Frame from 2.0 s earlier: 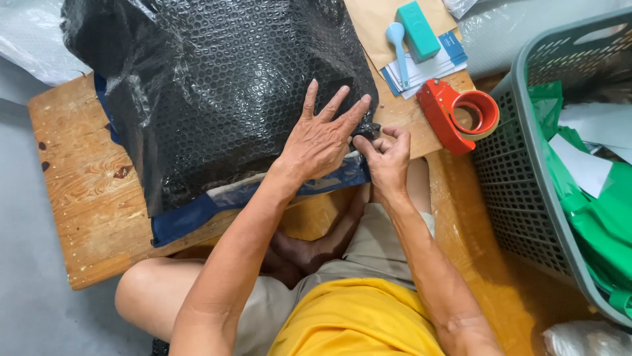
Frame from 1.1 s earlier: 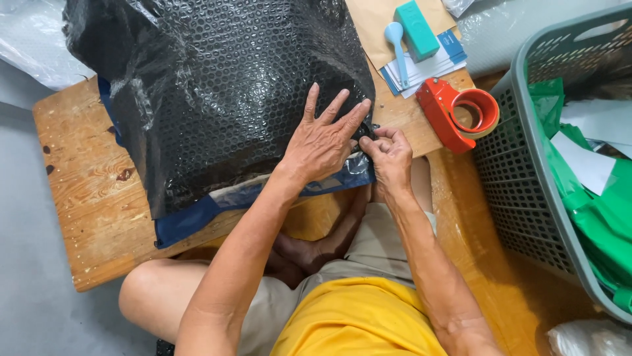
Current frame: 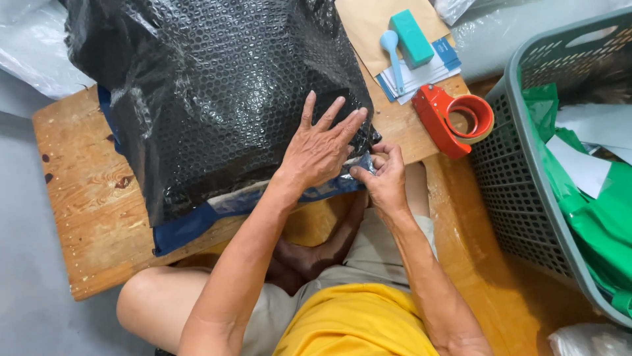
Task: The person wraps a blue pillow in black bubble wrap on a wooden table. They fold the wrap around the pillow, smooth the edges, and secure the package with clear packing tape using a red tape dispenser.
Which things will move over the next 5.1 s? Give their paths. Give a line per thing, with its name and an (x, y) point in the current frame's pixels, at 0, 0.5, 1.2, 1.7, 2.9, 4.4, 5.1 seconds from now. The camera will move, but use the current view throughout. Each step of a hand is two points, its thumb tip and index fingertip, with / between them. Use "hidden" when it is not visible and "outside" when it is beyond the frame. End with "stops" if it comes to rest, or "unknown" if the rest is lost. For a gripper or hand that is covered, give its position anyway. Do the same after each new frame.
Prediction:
black bubble wrap sheet: (223, 97) (222, 93) (223, 95) (223, 95) (196, 60) (108, 34) (196, 260)
blue pillow in carry bag: (235, 206) (235, 206) (235, 206) (235, 206) (235, 206) outside (218, 82)
left hand: (347, 147)/(362, 108) (346, 145)/(362, 107) (346, 145)/(363, 107) (349, 146)/(364, 108) (144, 53)/(128, 32) (80, 111)/(80, 95) (95, 233)/(89, 207)
right hand: (349, 168)/(375, 147) (362, 156)/(376, 144) (351, 166)/(374, 144) (363, 140)/(376, 136) (205, 60)/(210, 22) outside (317, 159)/(301, 136)

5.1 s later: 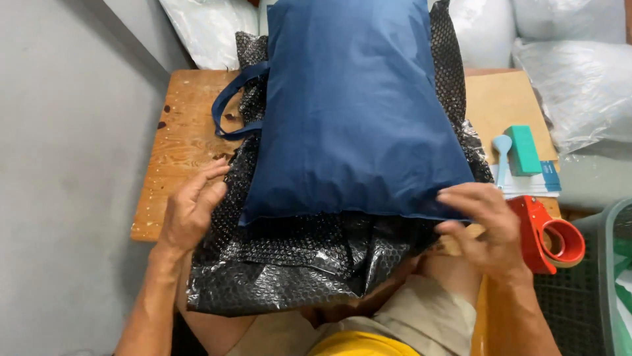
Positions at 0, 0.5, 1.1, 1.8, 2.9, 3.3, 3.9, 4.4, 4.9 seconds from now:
black bubble wrap sheet: (301, 259) (324, 253) (317, 265) (360, 296) (362, 142) (369, 140) (373, 124) (354, 124) (351, 128)
left hand: (229, 194)/(232, 171) (317, 262)/(312, 229) (343, 319)/(348, 305) outside (237, 125)/(237, 115) (249, 102)/(249, 102) (199, 99)/(206, 105) (208, 87)/(204, 80) (223, 115)/(242, 107)
right hand: (444, 225)/(443, 200) (370, 246)/(351, 221) (393, 288)/(389, 287) outside (484, 92)/(533, 49) (516, 85)/(524, 64) (521, 84)/(526, 81) (514, 81)/(500, 82) (470, 173)/(465, 148)

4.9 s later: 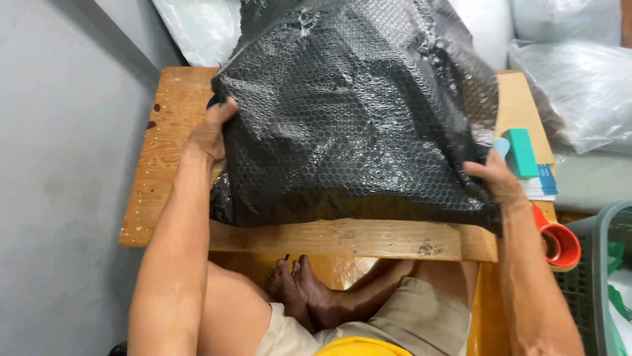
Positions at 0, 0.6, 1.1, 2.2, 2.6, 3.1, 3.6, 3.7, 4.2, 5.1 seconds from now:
black bubble wrap sheet: (355, 119) (357, 194) (372, 191) (356, 174) (360, 167) outside (354, 149) (353, 161) (348, 176) (346, 156)
blue pillow in carry bag: hidden hidden hidden hidden hidden hidden (392, 244) (348, 246) (343, 225) (343, 225)
left hand: (232, 102)/(248, 97) (211, 186)/(232, 173) (235, 81)/(242, 79) (280, 75)/(271, 72) (269, 47)/(253, 45) outside (234, 202)/(237, 200) (235, 226)/(237, 220) (206, 198)/(219, 181) (231, 168)/(222, 172)
right hand: (469, 164)/(464, 141) (472, 275)/(464, 235) (511, 97)/(486, 110) (444, 83)/(450, 81) (463, 52)/(473, 53) outside (452, 238)/(463, 227) (449, 246)/(457, 237) (482, 228)/(484, 222) (484, 175)/(494, 173)

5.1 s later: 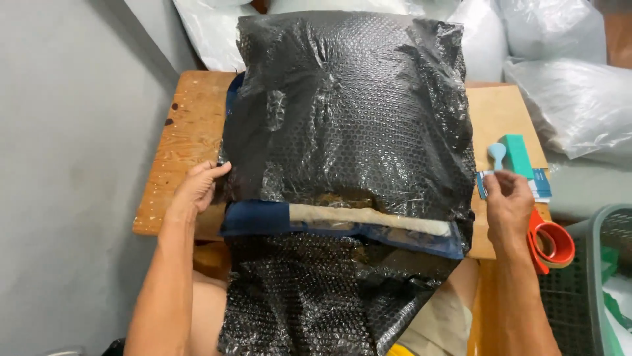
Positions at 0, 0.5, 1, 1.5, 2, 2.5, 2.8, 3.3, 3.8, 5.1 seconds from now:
black bubble wrap sheet: (346, 153) (342, 147) (351, 131) (344, 129) (346, 122) (352, 148) (349, 152) (350, 155) (351, 156) (345, 152)
left hand: (229, 164)/(220, 168) (236, 165)/(237, 163) (358, 160)/(344, 109) (369, 186)/(353, 124) (347, 180)/(352, 146) (358, 231)/(373, 183) (345, 191)/(381, 186) (345, 195)/(379, 186) (344, 198)/(379, 188) (234, 194)/(234, 200)
right hand: (485, 173)/(496, 172) (406, 70)/(409, 63) (391, 34)/(411, 15) (397, 33)/(428, 24) (347, 134)/(352, 103) (338, 290)/(348, 271) (341, 326)/(348, 293) (360, 293)/(361, 256) (425, 291)/(433, 300) (438, 204)/(443, 208)

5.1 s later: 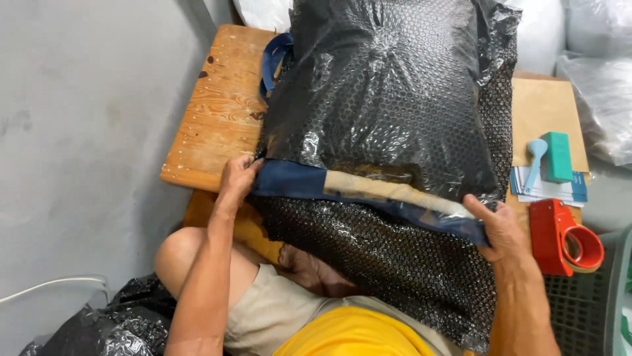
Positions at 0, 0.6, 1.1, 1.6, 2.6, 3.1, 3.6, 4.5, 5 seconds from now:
black bubble wrap sheet: (380, 133) (378, 138) (388, 139) (384, 129) (388, 129) (377, 142) (376, 161) (382, 163) (398, 136)
blue pillow in carry bag: (365, 193) (360, 204) (342, 199) (389, 190) (395, 196) (348, 181) (293, 54) stops
left hand: (261, 163)/(260, 169) (262, 169)/(257, 173) (275, 209)/(267, 198) (273, 212)/(264, 199) (274, 219)/(264, 208) (263, 273)/(262, 254) (230, 265)/(232, 262) (206, 300)/(213, 288) (186, 213)/(185, 178)
right hand: (471, 199)/(474, 204) (458, 212)/(463, 221) (343, 219)/(341, 189) (328, 180)/(315, 144) (328, 193)/(316, 144) (360, 185)/(342, 148) (447, 235)/(462, 202) (498, 350)/(509, 305) (618, 279)/(628, 241)

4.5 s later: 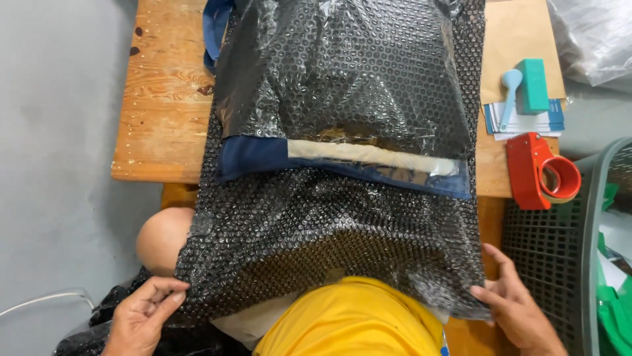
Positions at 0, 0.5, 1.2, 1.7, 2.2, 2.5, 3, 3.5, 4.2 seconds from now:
black bubble wrap sheet: (341, 124) (342, 90) (342, 65) (339, 66) (337, 66) (326, 70) (341, 61) (354, 56) (346, 54)
left hand: (178, 299)/(183, 285) (119, 216)/(107, 177) (172, 49)/(168, 69) (164, 48)/(165, 66) (207, 146)/(188, 109) (186, 149)/(177, 145) (273, 70)/(261, 31) (334, 66)/(327, 44) (343, 57)/(335, 55)
right hand: (477, 291)/(484, 246) (582, 206)/(591, 165) (526, 75)/(551, 63) (353, 76)/(374, 51) (364, 51)/(380, 39) (360, 47)/(386, 38) (353, 60)/(380, 41) (460, 79)/(460, 68) (478, 52)/(495, 29)

